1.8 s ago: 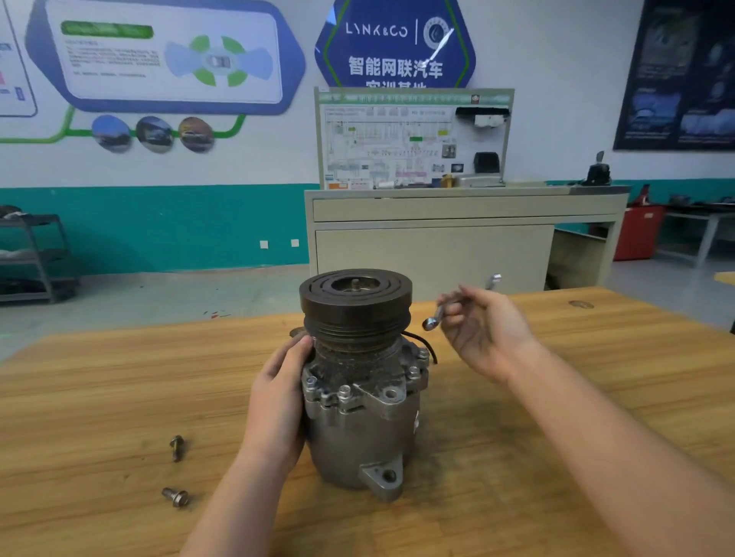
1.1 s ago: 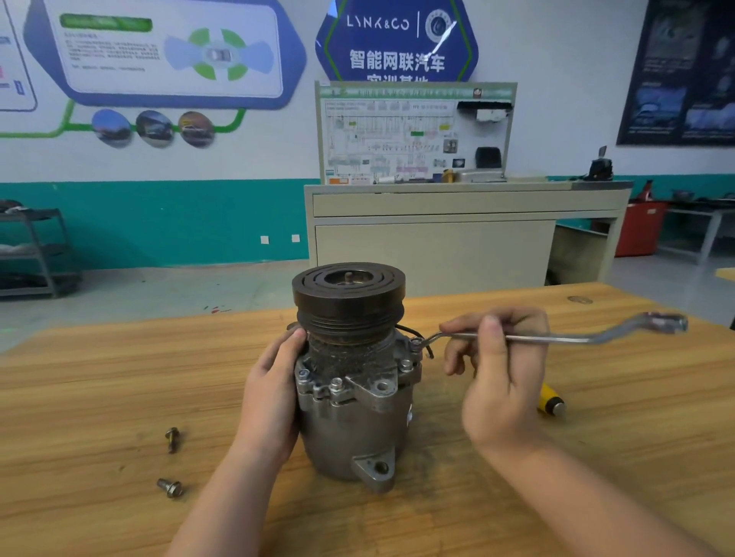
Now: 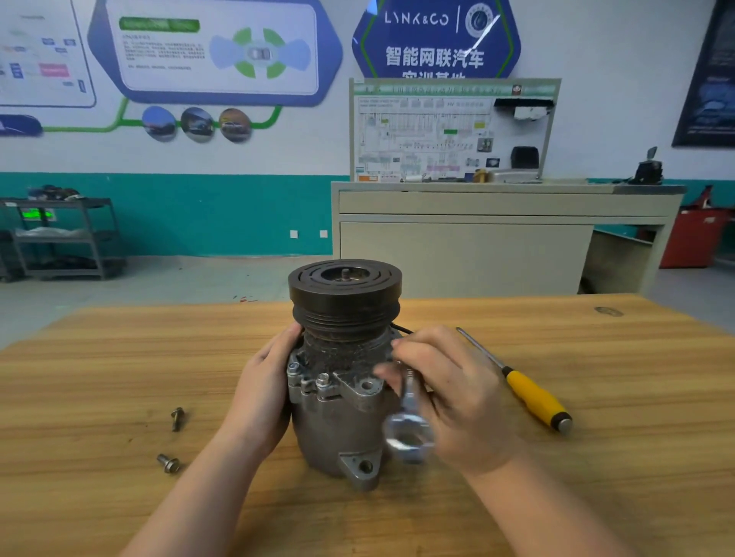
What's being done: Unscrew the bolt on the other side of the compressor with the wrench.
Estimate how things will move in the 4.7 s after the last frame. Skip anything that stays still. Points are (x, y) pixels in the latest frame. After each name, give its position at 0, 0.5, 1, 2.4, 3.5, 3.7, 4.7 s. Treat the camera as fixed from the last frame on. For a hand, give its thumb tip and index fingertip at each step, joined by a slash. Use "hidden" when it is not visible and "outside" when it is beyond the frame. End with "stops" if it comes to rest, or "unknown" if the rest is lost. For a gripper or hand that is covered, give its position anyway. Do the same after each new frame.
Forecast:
silver offset ring wrench: (409, 393) (500, 306) (449, 384) (516, 370) (416, 390) (536, 342) (462, 389)
left hand: (304, 338)/(329, 336) (301, 326)/(328, 328) (301, 328)/(327, 332) (303, 331)/(321, 331) (298, 324)/(317, 332) (304, 327)/(327, 326) (305, 333)/(325, 333)
right hand: (387, 352)/(390, 351) (502, 293)/(483, 297) (416, 351)/(407, 355) (457, 328)/(426, 337) (388, 352)/(391, 353) (513, 314)/(494, 318) (416, 344)/(406, 352)

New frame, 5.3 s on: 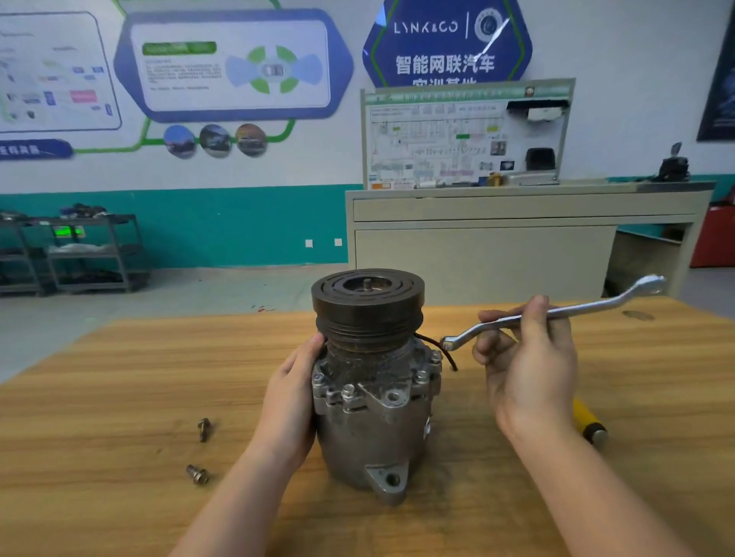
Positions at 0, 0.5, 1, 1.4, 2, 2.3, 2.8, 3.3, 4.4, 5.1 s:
silver offset ring wrench: (549, 314) (447, 388) (494, 315) (547, 310) (494, 405) (548, 337) (545, 309) (543, 349) (540, 309) (536, 330)
right hand: (542, 297)/(521, 307) (414, 356)/(417, 354) (493, 299)/(475, 312) (537, 289)/(508, 306) (451, 356)/(435, 361) (538, 314)/(509, 323) (543, 287)/(520, 298) (477, 322)/(461, 334) (488, 298)/(474, 312) (502, 318)/(506, 310)

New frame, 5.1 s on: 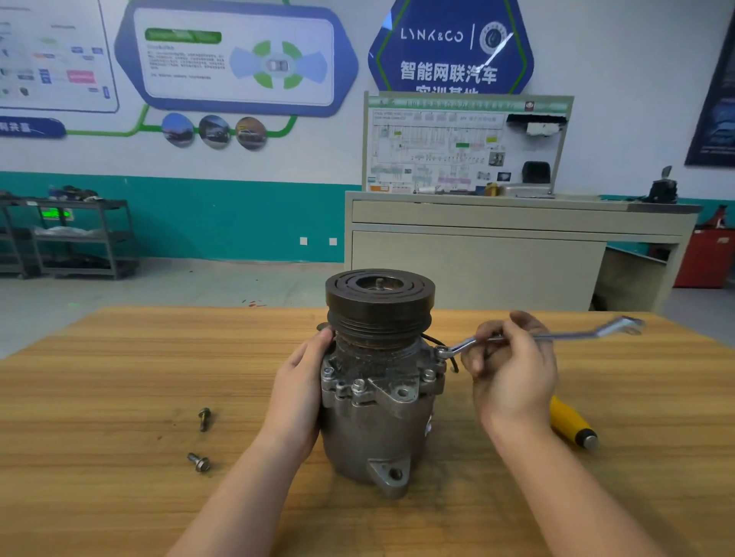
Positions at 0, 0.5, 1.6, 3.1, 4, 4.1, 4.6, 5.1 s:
silver offset ring wrench: (537, 336) (548, 317) (490, 322) (477, 336) (468, 385) (494, 381) (586, 343) (566, 353)
left hand: (334, 331)/(355, 334) (332, 333)/(348, 331) (331, 334)/(350, 332) (332, 332)/(353, 333) (329, 338)/(350, 334) (329, 338)/(350, 334) (328, 338)/(344, 335) (322, 340)/(338, 331)
right hand: (505, 324)/(510, 316) (534, 300)/(522, 309) (488, 306)/(474, 311) (471, 322)/(469, 324) (429, 352)/(429, 351) (430, 351)/(427, 347) (556, 300)/(510, 334) (487, 303)/(495, 339)

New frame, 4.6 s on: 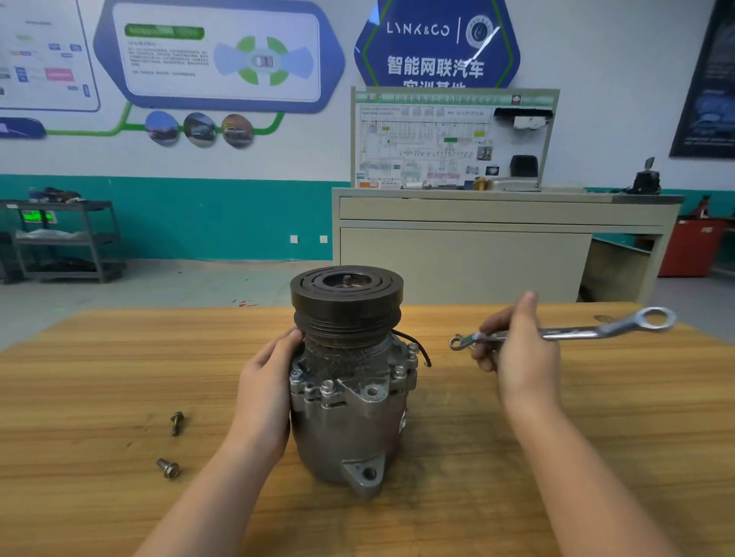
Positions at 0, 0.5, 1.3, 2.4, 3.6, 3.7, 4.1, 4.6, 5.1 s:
silver offset ring wrench: (557, 334) (533, 345) (435, 318) (531, 356) (534, 328) (515, 325) (531, 374) (512, 349) (521, 355)
steel flange bolt: (412, 349) (410, 346) (420, 348) (410, 347) (411, 347) (406, 346) (410, 346) (412, 347) (423, 324)
left hand: (301, 337)/(317, 333) (294, 339)/(311, 330) (299, 339)/(317, 333) (300, 339)/(317, 332) (299, 337)/(318, 332) (299, 336)/(318, 333) (298, 337)/(314, 328) (297, 339)/(311, 330) (250, 306)/(256, 294)
right hand: (528, 292)/(483, 328) (457, 297)/(465, 333) (414, 300)/(427, 316) (453, 307)/(474, 354) (448, 301)/(481, 340) (434, 297)/(468, 331) (447, 316)/(476, 358) (420, 323)/(449, 326) (426, 315)/(465, 316)

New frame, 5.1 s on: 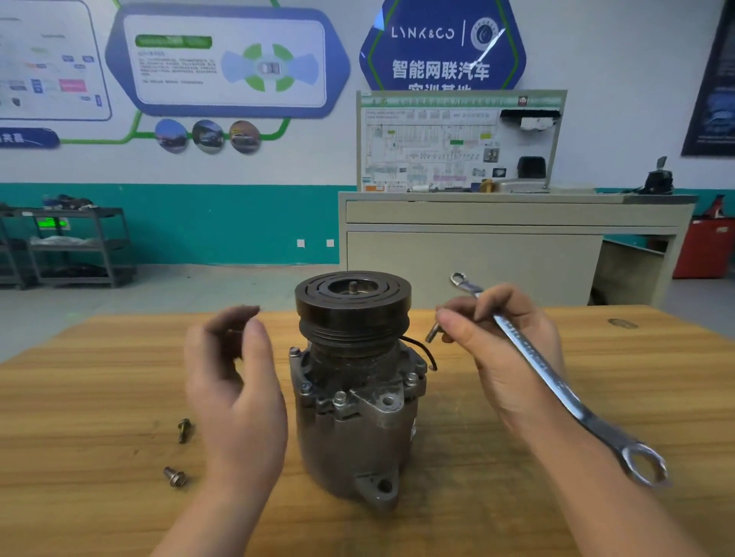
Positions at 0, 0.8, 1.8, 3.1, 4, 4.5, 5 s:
silver offset ring wrench: (537, 364) (564, 370) (529, 428) (448, 460) (547, 341) (439, 456) (463, 335)
steel flange bolt: (434, 331) (231, 382) (130, 455) stops
left hand: (256, 313)/(263, 301) (245, 405)/(225, 431) (380, 413)/(331, 302) (358, 418)/(303, 310) (358, 425)/(310, 309) (360, 421)/(321, 314) (358, 419)/(315, 314)
right hand: (436, 322)/(478, 322) (543, 299)/(467, 355) (439, 328)/(399, 374) (396, 406)/(397, 386) (504, 322)/(489, 332) (395, 399)/(405, 392) (454, 324)/(449, 325)

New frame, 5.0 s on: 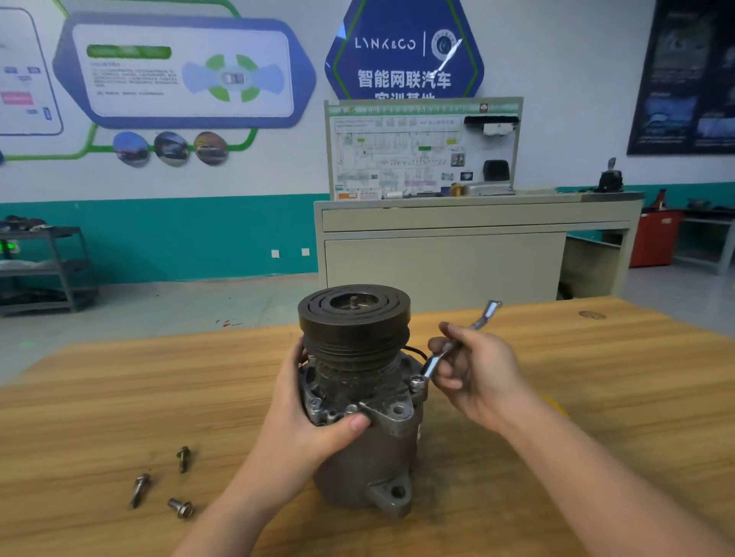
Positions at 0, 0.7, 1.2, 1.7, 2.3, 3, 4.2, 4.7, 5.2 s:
silver offset ring wrench: (457, 339) (510, 434) (464, 335) (528, 340) (470, 335) (536, 347) (547, 352) (499, 342) (546, 333)
left hand: (372, 430)/(318, 330) (375, 427)/(321, 331) (373, 427)/(318, 328) (270, 352)/(304, 330) (306, 363)/(313, 344) (300, 354)/(319, 338) (298, 360)/(329, 343) stops
right hand: (448, 329)/(444, 330) (452, 397)/(434, 384) (455, 330)/(453, 326) (512, 319)/(498, 334) (462, 321)/(459, 325) (510, 329)/(505, 337) (504, 335)/(502, 342) (482, 336)/(489, 329) (517, 315)/(511, 325)

